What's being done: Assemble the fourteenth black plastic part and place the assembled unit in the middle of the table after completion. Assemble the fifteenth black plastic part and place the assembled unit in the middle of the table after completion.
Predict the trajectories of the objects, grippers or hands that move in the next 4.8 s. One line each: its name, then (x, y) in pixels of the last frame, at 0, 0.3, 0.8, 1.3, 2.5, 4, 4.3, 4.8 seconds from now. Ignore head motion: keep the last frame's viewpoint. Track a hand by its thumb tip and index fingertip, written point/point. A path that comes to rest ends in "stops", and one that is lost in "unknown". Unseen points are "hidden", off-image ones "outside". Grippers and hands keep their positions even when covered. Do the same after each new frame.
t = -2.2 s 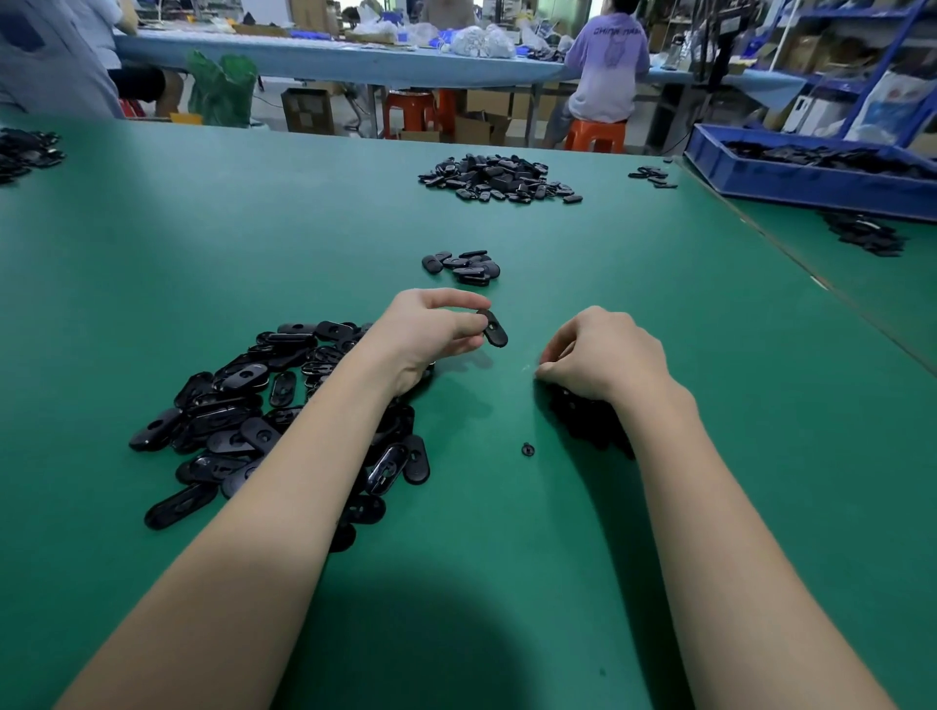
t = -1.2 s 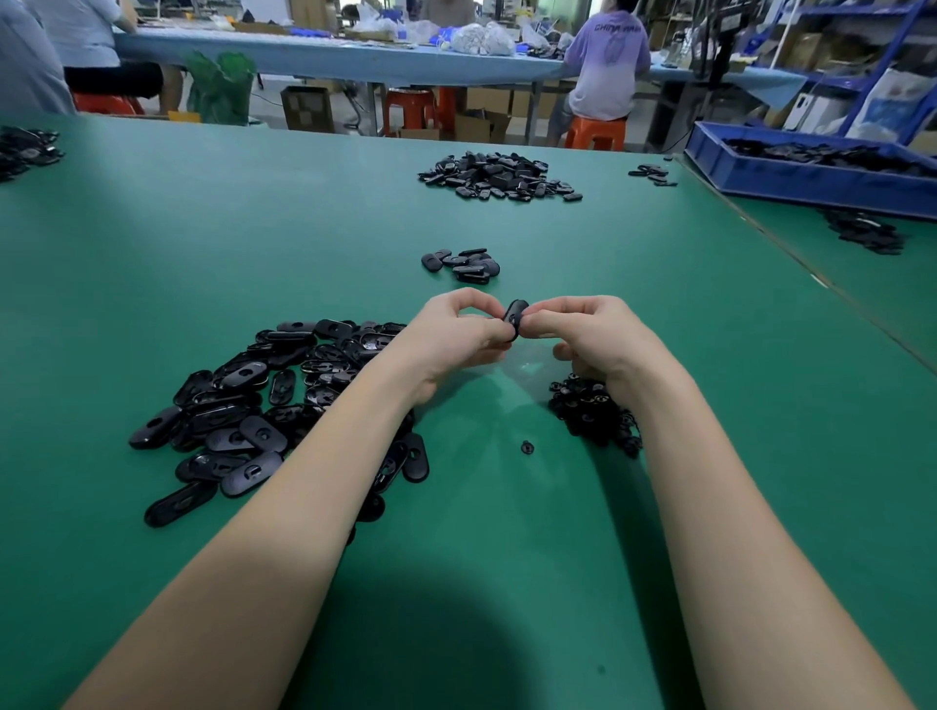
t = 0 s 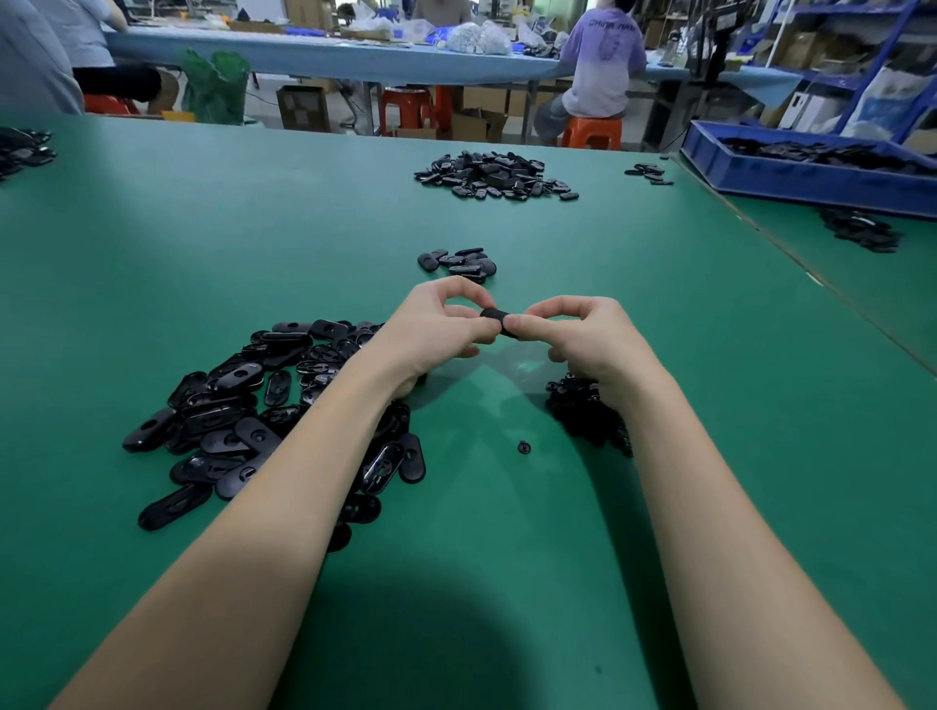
left hand: (495, 326)/(493, 310) (490, 331)/(501, 317) (498, 342)/(502, 328) (496, 332)/(501, 311) (457, 252)/(452, 260) (477, 325)/(487, 318) (466, 325)/(481, 315) (480, 332)/(488, 307)
right hand: (503, 315)/(522, 324) (506, 329)/(521, 332) (506, 333)/(519, 335) (507, 324)/(519, 325) (516, 334)/(517, 338) (548, 381)/(553, 374) (517, 335)/(525, 336) (511, 310)/(511, 308)

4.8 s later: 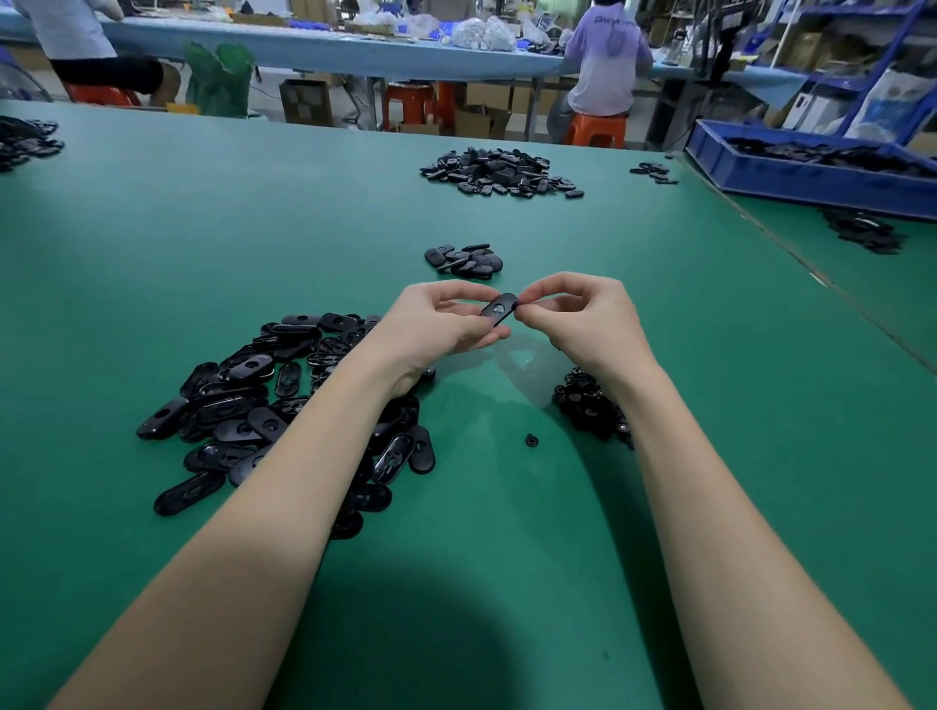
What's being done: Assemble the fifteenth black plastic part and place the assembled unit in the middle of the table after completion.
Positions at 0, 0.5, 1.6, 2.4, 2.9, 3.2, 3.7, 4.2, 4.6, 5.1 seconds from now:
left hand: (490, 327)/(498, 303) (493, 326)/(497, 303) (501, 319)/(507, 309) (498, 320)/(502, 311) (495, 324)/(498, 315) (493, 322)/(496, 300) (489, 237)/(474, 233) (474, 236)/(466, 236) (493, 288)/(492, 299) (471, 305)/(485, 310)
right hand: (520, 306)/(521, 304) (522, 300)/(524, 299) (520, 319)/(531, 314) (509, 320)/(520, 321) (507, 321)/(520, 324) (507, 311)/(517, 310) (506, 333)/(512, 338) (505, 341)/(506, 346) (424, 372)/(444, 345) (497, 344)/(488, 333)

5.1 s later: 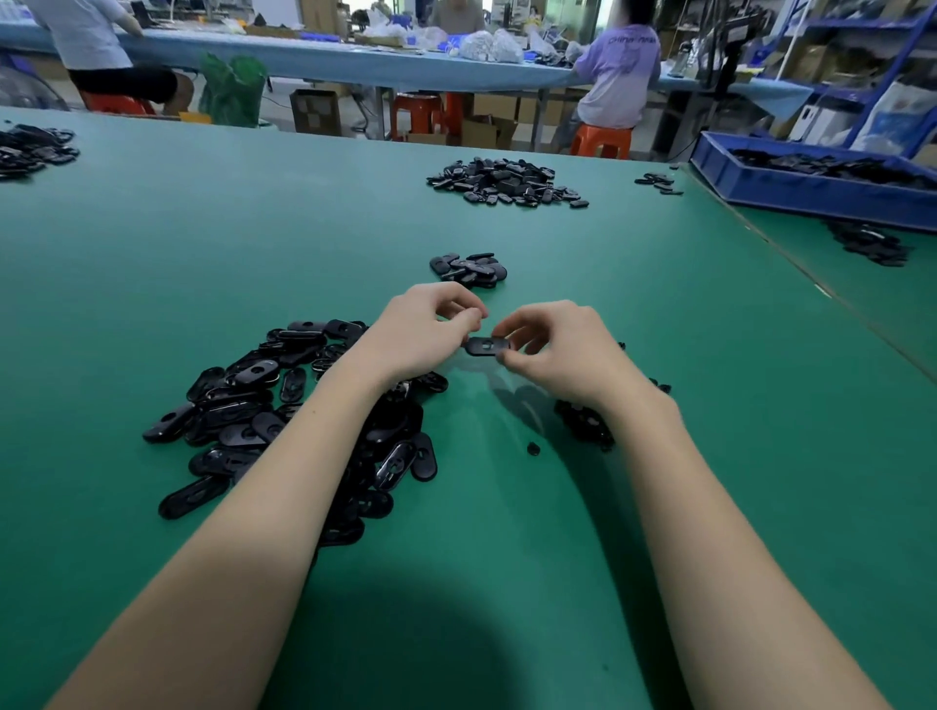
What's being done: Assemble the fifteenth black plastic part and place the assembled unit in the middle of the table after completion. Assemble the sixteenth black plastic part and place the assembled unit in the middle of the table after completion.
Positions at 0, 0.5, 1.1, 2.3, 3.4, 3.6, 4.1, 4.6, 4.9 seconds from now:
black oval plastic shell: (486, 345) (505, 330) (497, 336) (502, 323) (515, 329) stops
left hand: (475, 314)/(489, 319) (484, 339)/(502, 317) (491, 347)/(502, 320) (499, 343)/(495, 314) (515, 347)/(510, 326) (513, 347)/(508, 325) stops
right hand: (501, 353)/(492, 342) (568, 376)/(568, 376) (556, 385)/(561, 385) (526, 322)/(530, 324) (528, 331)/(526, 329) (525, 335)/(529, 327) (526, 324)/(525, 328) (527, 325)/(526, 326) (522, 319)/(530, 318)

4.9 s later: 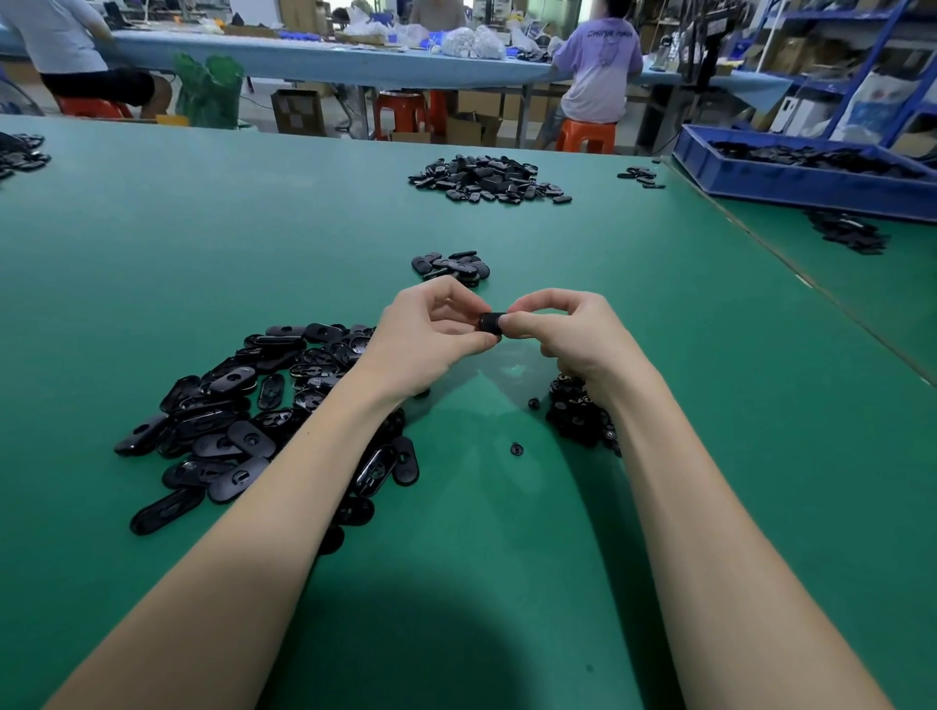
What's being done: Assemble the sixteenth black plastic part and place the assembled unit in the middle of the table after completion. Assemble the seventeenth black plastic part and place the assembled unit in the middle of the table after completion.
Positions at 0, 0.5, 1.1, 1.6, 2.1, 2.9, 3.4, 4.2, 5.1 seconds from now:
black oval plastic shell: hidden hidden hidden hidden (409, 381) (462, 354) (497, 336) (484, 323) (490, 307)
small black plastic button: (533, 404) (533, 404) (533, 404) (533, 404) (533, 404) (533, 404) (533, 404) hidden (508, 311)
left hand: (493, 344)/(481, 320) (487, 331)/(494, 326) (491, 336)/(493, 339) (482, 337)/(494, 316) (469, 252)/(457, 236) (469, 300)/(476, 304) (486, 345)/(498, 333) (477, 331)/(485, 314) (473, 301)/(481, 306)
right hand: (501, 317)/(510, 316) (490, 327)/(503, 328) (498, 337)/(511, 338) (500, 332)/(499, 324) (495, 349)/(505, 311) (430, 376)/(433, 362) (504, 341)/(496, 328) (517, 379)/(528, 382) (515, 309)/(511, 307)

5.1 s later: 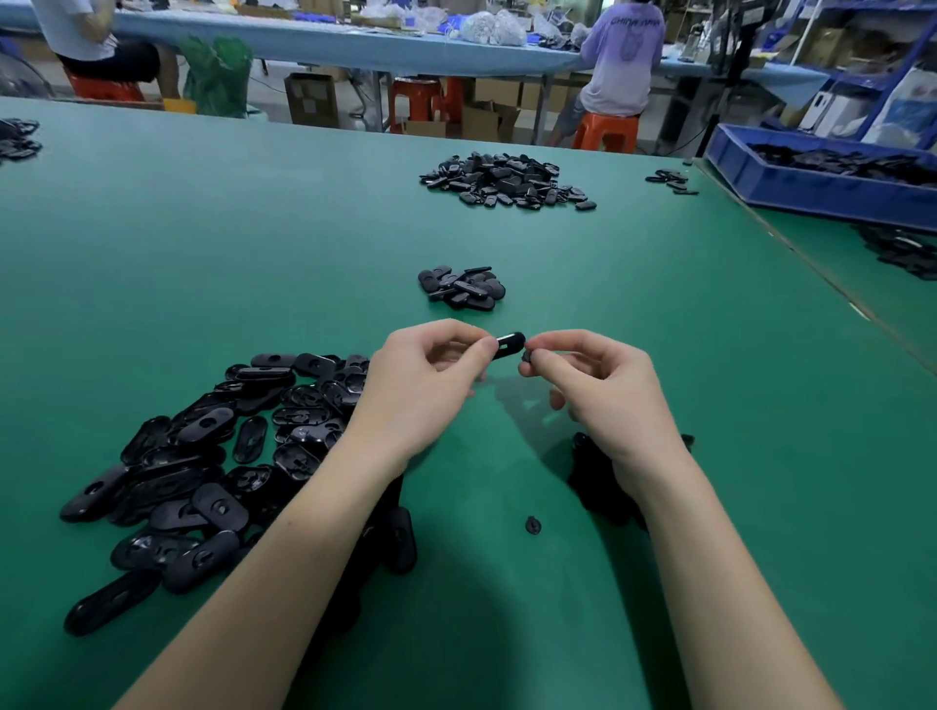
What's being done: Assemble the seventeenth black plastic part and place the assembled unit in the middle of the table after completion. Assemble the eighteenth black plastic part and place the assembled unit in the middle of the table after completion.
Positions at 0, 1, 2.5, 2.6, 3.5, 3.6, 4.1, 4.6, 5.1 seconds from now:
black oval plastic shell: (505, 345) (504, 361) (507, 357) (505, 359) (476, 270) (476, 263) hidden hidden hidden
left hand: (487, 342)/(496, 348) (502, 372)/(508, 348) (505, 369)/(502, 354) (503, 372)/(500, 357) (475, 278)/(476, 261) (471, 267)/(474, 257) (455, 270)/(449, 274) (466, 319)/(466, 324) (475, 334)/(477, 340)
right hand: (535, 353)/(531, 350) (518, 362)/(522, 364) (514, 366)/(529, 370) (514, 366)/(529, 372) (522, 365)/(524, 345) (522, 366)/(523, 351) (453, 391)/(452, 380) (394, 429)/(405, 408) (446, 407)/(449, 408)

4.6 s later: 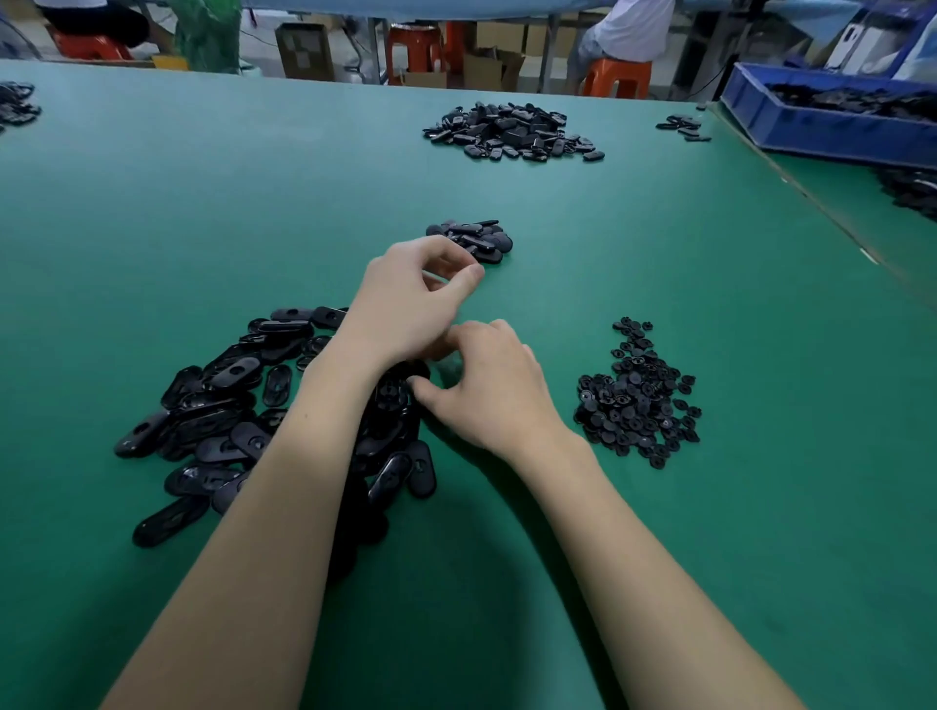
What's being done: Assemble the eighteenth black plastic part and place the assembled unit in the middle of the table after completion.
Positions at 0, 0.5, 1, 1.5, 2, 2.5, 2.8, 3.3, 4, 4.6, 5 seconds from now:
black oval plastic shell: hidden hidden (511, 321) (513, 320) (524, 316) (534, 309) (531, 318) (534, 310) (534, 296) (532, 298) (537, 304)
left hand: (476, 268)/(476, 273) (485, 283)/(487, 289) (510, 335)/(518, 314) (513, 333)/(520, 315) (515, 311)/(525, 307) (534, 322)/(543, 291) (532, 304)/(531, 296) (523, 314)/(533, 293) (518, 308)/(532, 279) (530, 312)/(532, 297) (532, 317)/(532, 304)
right hand: (410, 374)/(420, 356) (459, 354)/(462, 354) (532, 305)/(529, 311) (583, 381)/(587, 377) (557, 319)/(556, 327) (552, 309)/(549, 310) (551, 309)/(551, 311) (541, 315)/(550, 317) (537, 294)/(553, 307) (542, 302)/(554, 309) (542, 310)/(559, 315)

